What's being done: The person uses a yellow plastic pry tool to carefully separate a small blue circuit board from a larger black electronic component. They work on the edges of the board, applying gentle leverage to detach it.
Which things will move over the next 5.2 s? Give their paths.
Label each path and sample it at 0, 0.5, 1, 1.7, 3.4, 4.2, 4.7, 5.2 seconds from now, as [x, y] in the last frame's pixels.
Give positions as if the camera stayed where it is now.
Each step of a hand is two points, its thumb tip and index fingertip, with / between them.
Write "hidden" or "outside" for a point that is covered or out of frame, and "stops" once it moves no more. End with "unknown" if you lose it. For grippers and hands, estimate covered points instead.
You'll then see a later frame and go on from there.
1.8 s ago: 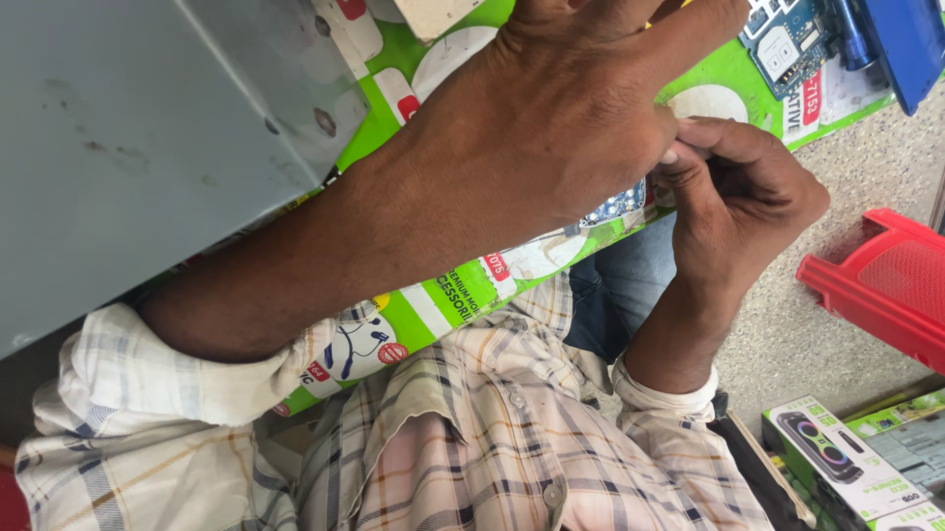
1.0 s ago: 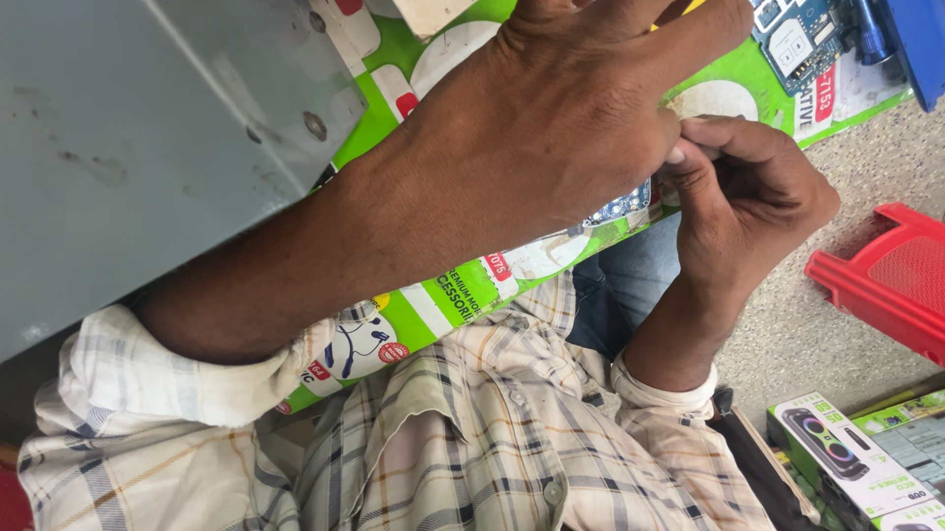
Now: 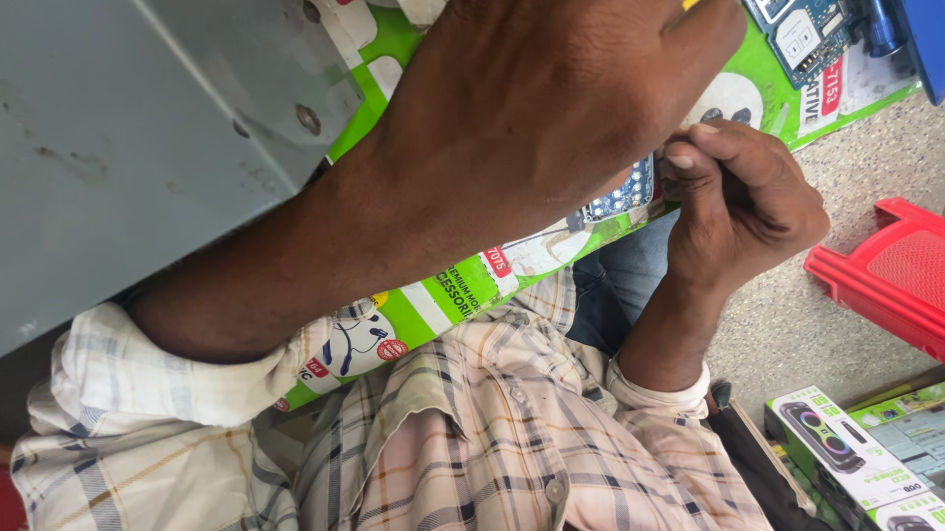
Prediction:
left hand: [648, 84]/[644, 63] [636, 64]/[671, 11] [619, 60]/[647, 18] [620, 70]/[671, 4] [633, 73]/[672, 9] [636, 78]/[670, 19] [641, 97]/[656, 50] [631, 95]/[652, 46]

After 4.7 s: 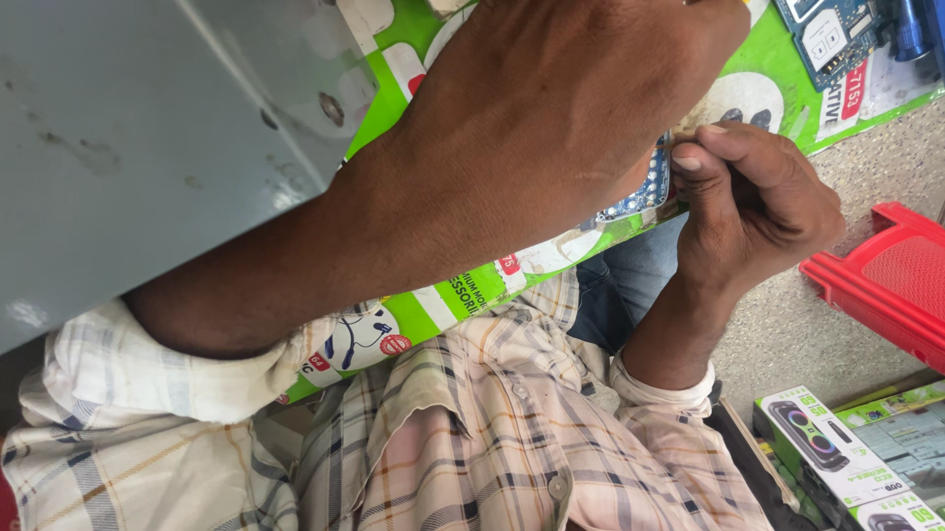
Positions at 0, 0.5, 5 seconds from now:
small blue keypad circuit board: [642, 189] [642, 189] [611, 193]
left hand: [663, 93]/[683, 43] [652, 90]/[679, 40] [672, 27]/[626, 62]
right hand: [680, 140]/[713, 130] [678, 136]/[713, 129] [706, 127]/[733, 124]

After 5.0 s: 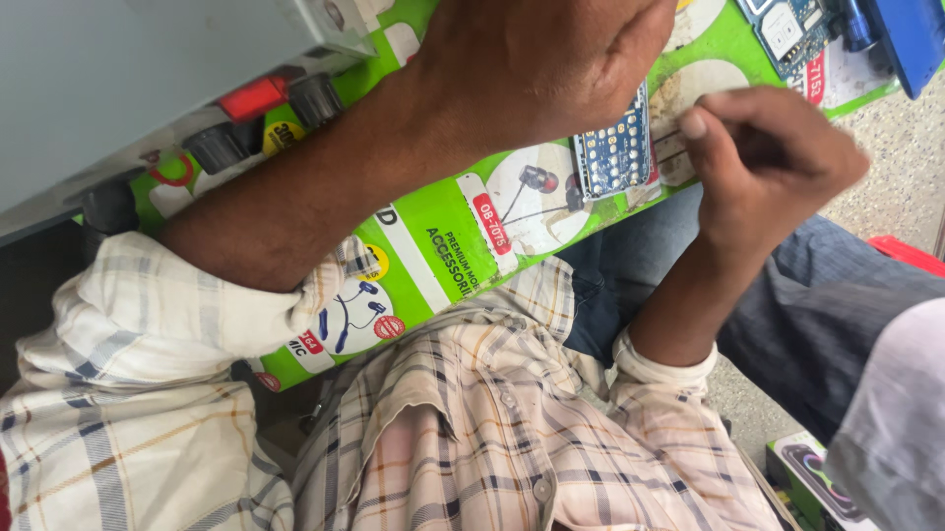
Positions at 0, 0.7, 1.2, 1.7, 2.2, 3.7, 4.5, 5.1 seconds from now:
left hand: outside/[619, 24] outside outside [632, 20]/outside [634, 15]/outside [626, 22]/outside [620, 22]/outside [612, 29]/outside
right hand: [691, 108]/[715, 102] [658, 127]/[678, 133] [651, 138]/[674, 138] [651, 160]/[676, 153] [652, 161]/[674, 156] [650, 151]/[669, 152] stops

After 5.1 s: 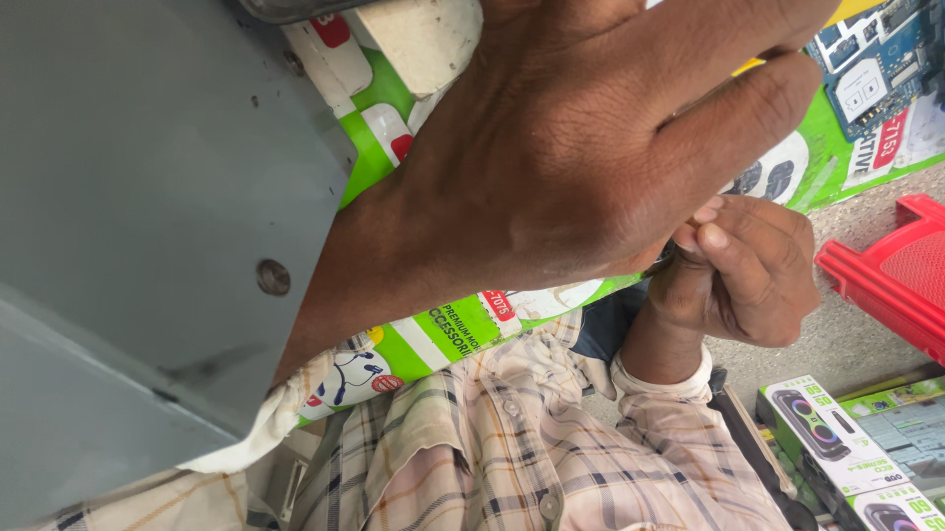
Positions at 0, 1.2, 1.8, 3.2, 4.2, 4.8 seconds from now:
left hand: [655, 136]/[716, 82] [651, 165]/[678, 129] [655, 191]/[747, 128] [655, 205]/[651, 194] [658, 215]/[643, 205] [649, 226]/[636, 216]
right hand: [685, 216]/[707, 225] [690, 214]/[707, 223] [704, 224]/[710, 225] [709, 215]/[722, 223] stops

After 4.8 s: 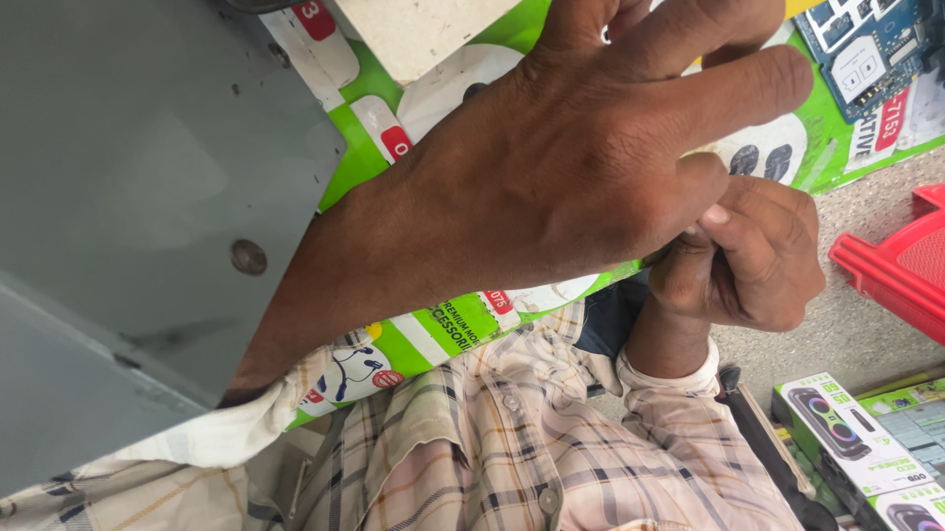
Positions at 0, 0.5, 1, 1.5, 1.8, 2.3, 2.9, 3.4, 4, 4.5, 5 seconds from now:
left hand: [635, 201]/[623, 193] [639, 198]/[628, 179] [644, 187]/[647, 164] unknown
right hand: [701, 202]/[712, 204] [696, 202]/[708, 206] [696, 207]/[707, 209] [698, 206]/[710, 204] [698, 203]/[709, 205] [701, 205]/[710, 205] [700, 211]/[713, 211] [690, 222]/[712, 213] [693, 217]/[712, 213] [682, 210]/[701, 211] [680, 214]/[700, 211]

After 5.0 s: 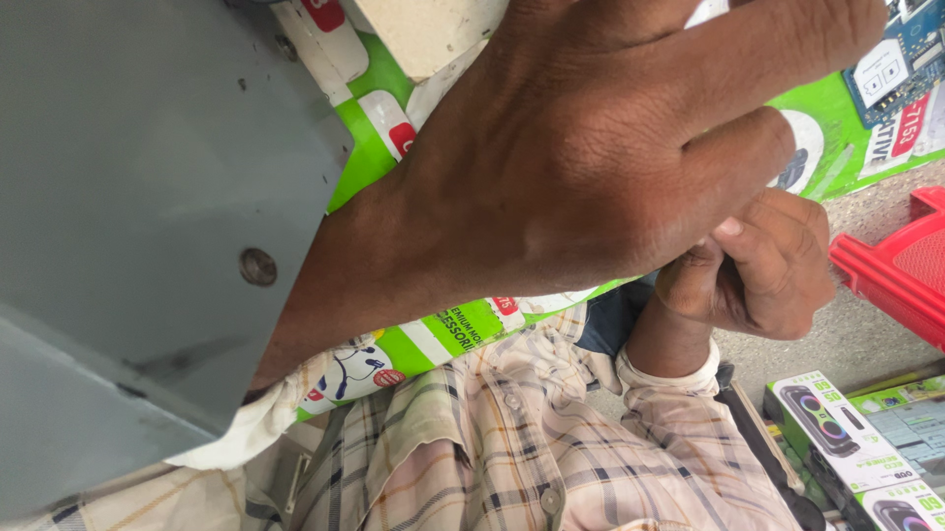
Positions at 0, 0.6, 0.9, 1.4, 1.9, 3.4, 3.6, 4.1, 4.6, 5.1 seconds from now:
left hand: [679, 160]/[668, 156] [684, 152]/[682, 150] [689, 149]/[686, 147] [669, 160]/[672, 157] [666, 169]/[668, 165] [670, 169]/[667, 167] [669, 169]/[667, 168] [666, 171]/[664, 160] [696, 162]/[744, 121] [701, 162]/[706, 158]
right hand: [703, 220]/[724, 218] [704, 223]/[723, 218] [698, 220]/[717, 221] [692, 218]/[716, 217] [692, 221]/[718, 216] [711, 230]/[733, 219] [710, 228]/[732, 217] [762, 173]/[802, 169] [729, 172]/[761, 145] [724, 170]/[761, 149]

